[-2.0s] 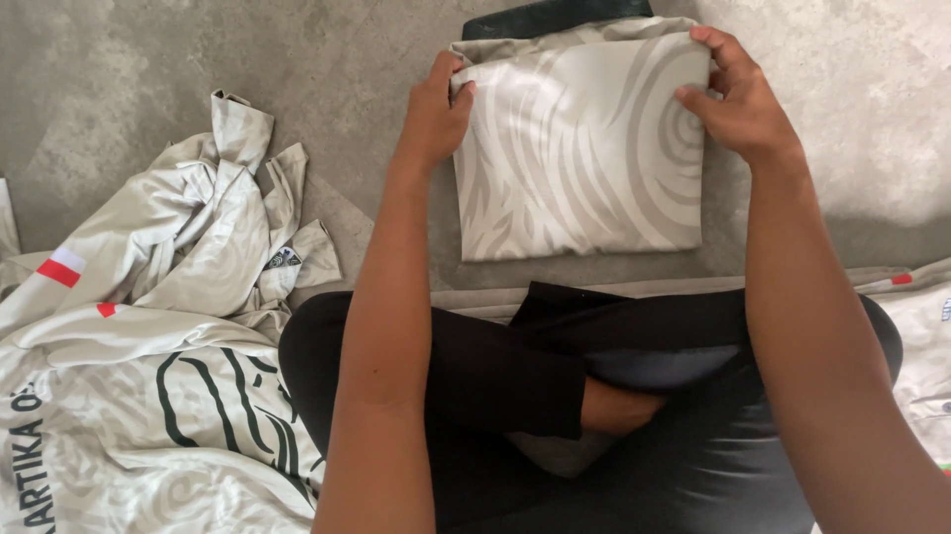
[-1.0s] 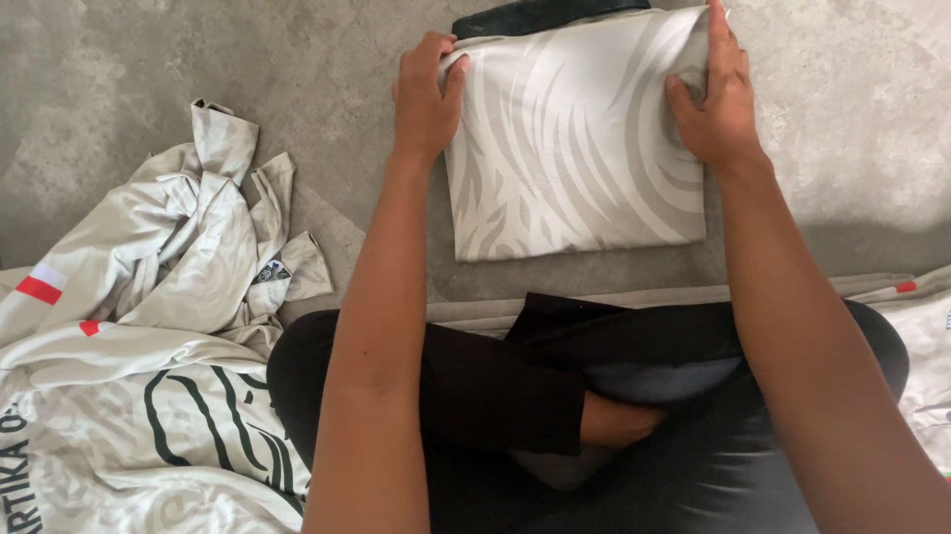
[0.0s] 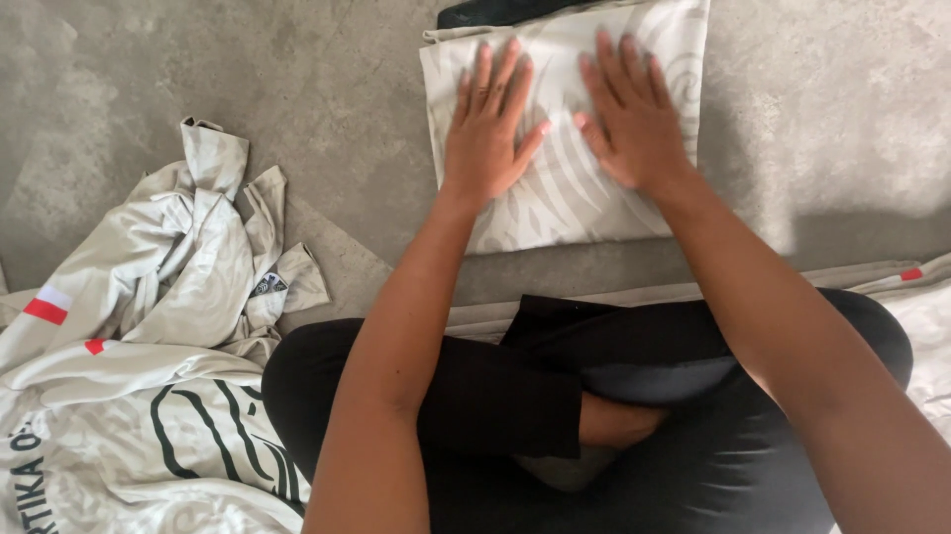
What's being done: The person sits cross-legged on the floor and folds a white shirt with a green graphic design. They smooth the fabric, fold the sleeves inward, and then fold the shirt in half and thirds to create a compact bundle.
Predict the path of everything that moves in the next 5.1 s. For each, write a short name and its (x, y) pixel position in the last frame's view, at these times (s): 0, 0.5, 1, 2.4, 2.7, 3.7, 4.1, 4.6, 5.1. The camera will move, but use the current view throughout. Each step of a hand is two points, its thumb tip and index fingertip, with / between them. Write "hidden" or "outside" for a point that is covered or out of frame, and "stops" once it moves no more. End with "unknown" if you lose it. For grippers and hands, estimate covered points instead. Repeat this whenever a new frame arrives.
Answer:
white swirl-patterned shirt with dark green collar: (568, 125) (567, 124) (566, 131) (573, 188) (572, 188) (570, 186) (570, 182) stops
left hand: (552, 123)/(532, 64) (544, 111)/(519, 47) (538, 115)/(519, 61) (515, 171)/(507, 127) (438, 122)/(429, 102) (443, 122)/(444, 117) (465, 114)/(460, 105) (456, 100)/(453, 103) (458, 99)/(434, 86)
right hand: (579, 118)/(585, 56) (555, 132)/(559, 68) (549, 142)/(556, 82) (573, 198)/(573, 146) (686, 114)/(695, 63) (696, 87)/(708, 79) (687, 77)/(700, 73) (696, 64)/(711, 63) (549, 176)/(555, 104)

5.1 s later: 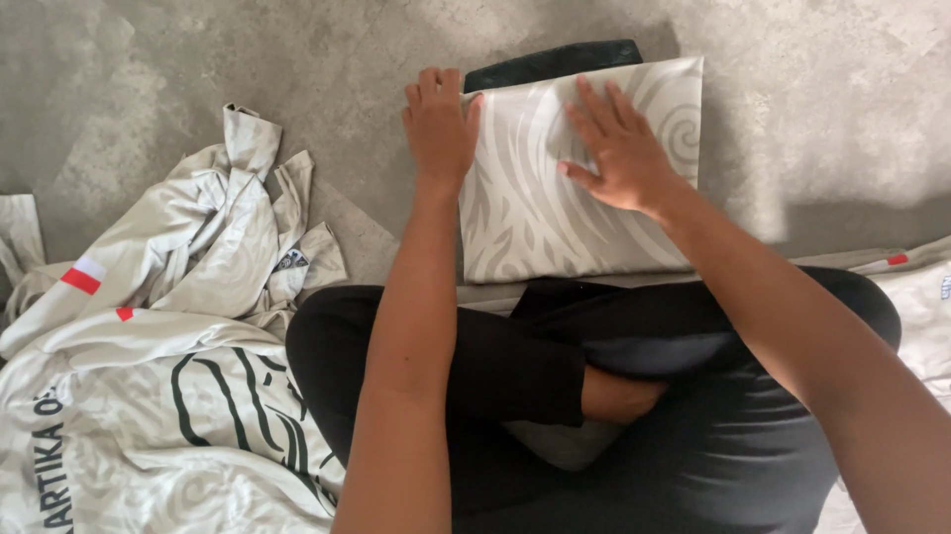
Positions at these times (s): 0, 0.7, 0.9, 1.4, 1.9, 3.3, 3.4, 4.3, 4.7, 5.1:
white swirl-patterned shirt with dark green collar: (580, 166) (576, 176) (577, 178) (576, 188) (577, 177) (580, 163) (580, 164) (586, 158) (599, 156) (594, 160)
left hand: (478, 97)/(457, 83) (494, 207)/(471, 165) (489, 221)/(449, 196) (500, 236)/(473, 223) (499, 205)/(492, 212) (482, 133)/(467, 130) (479, 131)/(465, 129) (487, 112)/(482, 118) (470, 129)/(454, 113) (497, 110)/(490, 95)
right hand: (559, 164)/(566, 100) (566, 281)/(558, 217) (567, 295)/(557, 236) (559, 308)/(555, 252) (507, 265)/(506, 226) (503, 278)/(500, 245) (502, 254)/(507, 226) (507, 161)/(514, 151) (524, 147)/(529, 138) (517, 148)/(527, 139)

